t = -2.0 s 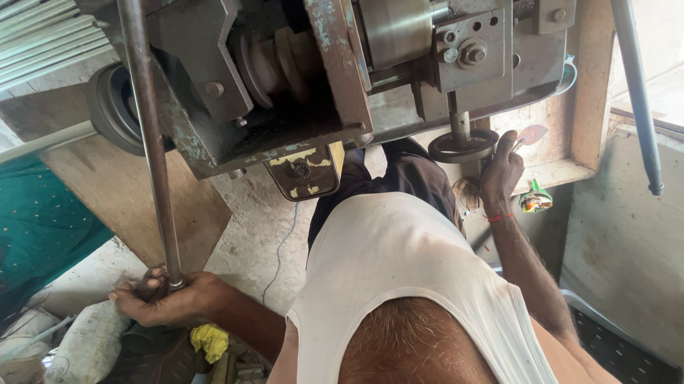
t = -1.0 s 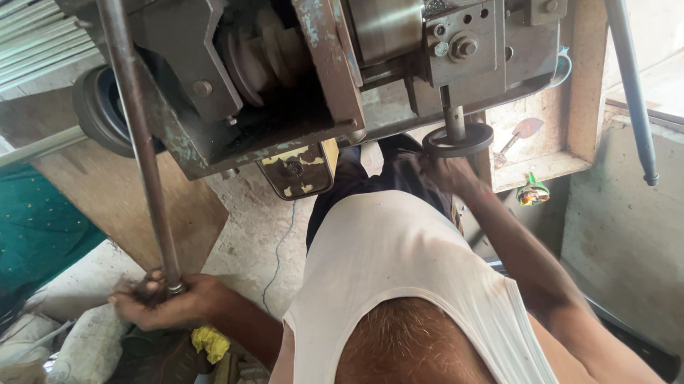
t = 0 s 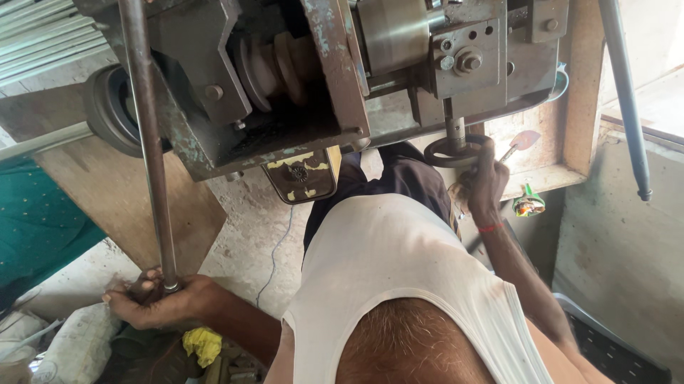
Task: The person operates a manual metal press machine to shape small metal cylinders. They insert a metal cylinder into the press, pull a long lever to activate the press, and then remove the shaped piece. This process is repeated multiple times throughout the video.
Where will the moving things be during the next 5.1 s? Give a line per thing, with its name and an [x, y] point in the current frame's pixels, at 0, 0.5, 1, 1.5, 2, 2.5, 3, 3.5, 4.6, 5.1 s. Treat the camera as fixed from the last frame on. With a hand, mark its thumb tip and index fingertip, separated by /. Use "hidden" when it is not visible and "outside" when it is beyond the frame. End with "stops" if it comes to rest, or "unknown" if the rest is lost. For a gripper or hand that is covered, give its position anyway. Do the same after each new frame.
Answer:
left hand: [143, 277]/[110, 289] [147, 274]/[116, 290] [156, 271]/[116, 295] [162, 275]/[127, 300] [115, 299]/[110, 303] [146, 284]/[113, 304] [143, 277]/[112, 291] [151, 285]/[121, 296] [144, 273]/[108, 295] [148, 279]/[115, 299]
right hand: [492, 143]/[465, 152] [512, 135]/[480, 161] [424, 159]/[423, 158] [429, 159]/[428, 153] [465, 171]/[455, 166] [494, 145]/[469, 144] [512, 135]/[481, 159] [434, 166]/[436, 177] [476, 162]/[470, 155] [501, 142]/[471, 144]

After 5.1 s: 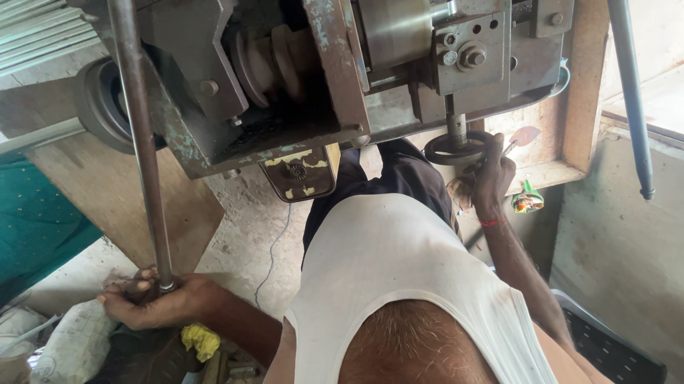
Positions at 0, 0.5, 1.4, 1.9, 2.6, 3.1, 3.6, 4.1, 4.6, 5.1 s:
left hand: [144, 275]/[109, 296] [124, 309]/[104, 291] [147, 274]/[113, 292] [147, 269]/[111, 294] [144, 269]/[109, 293] [139, 276]/[104, 292] [108, 305]/[107, 288] [152, 270]/[119, 295] [141, 271]/[105, 291] [144, 271]/[108, 293]
right hand: [503, 136]/[471, 138] [514, 132]/[477, 143] [426, 163]/[425, 160] [457, 169]/[458, 145] [508, 135]/[474, 137] [511, 134]/[477, 154] [478, 147]/[470, 153] [455, 152]/[455, 142] [438, 153]/[436, 145] [512, 133]/[478, 133]

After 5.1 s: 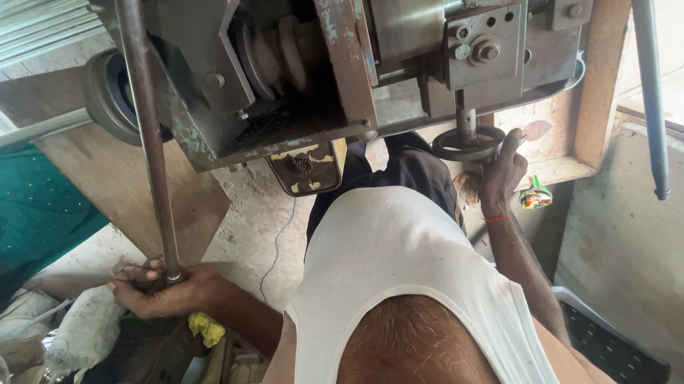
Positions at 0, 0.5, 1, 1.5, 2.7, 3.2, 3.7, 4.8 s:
left hand: [149, 264]/[114, 286] [145, 277]/[115, 284] [151, 267]/[116, 284] [167, 261]/[132, 286] [150, 263]/[116, 289] [153, 270]/[120, 288] [152, 265]/[115, 289] [152, 268]/[115, 292]
right hand: [520, 135]/[486, 134] [522, 129]/[484, 142] [470, 144]/[468, 145] [467, 150]/[463, 142] [520, 133]/[485, 145] [504, 142]/[478, 159] [475, 171]/[468, 171] [499, 146]/[474, 152]

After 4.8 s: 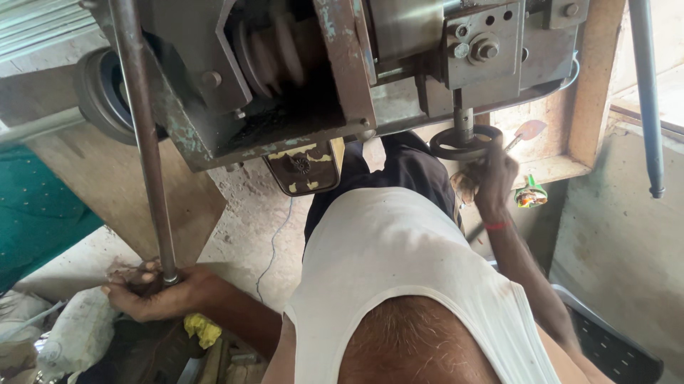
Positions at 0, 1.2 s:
right hand: [498, 141]/[473, 146] [489, 153]/[480, 155]

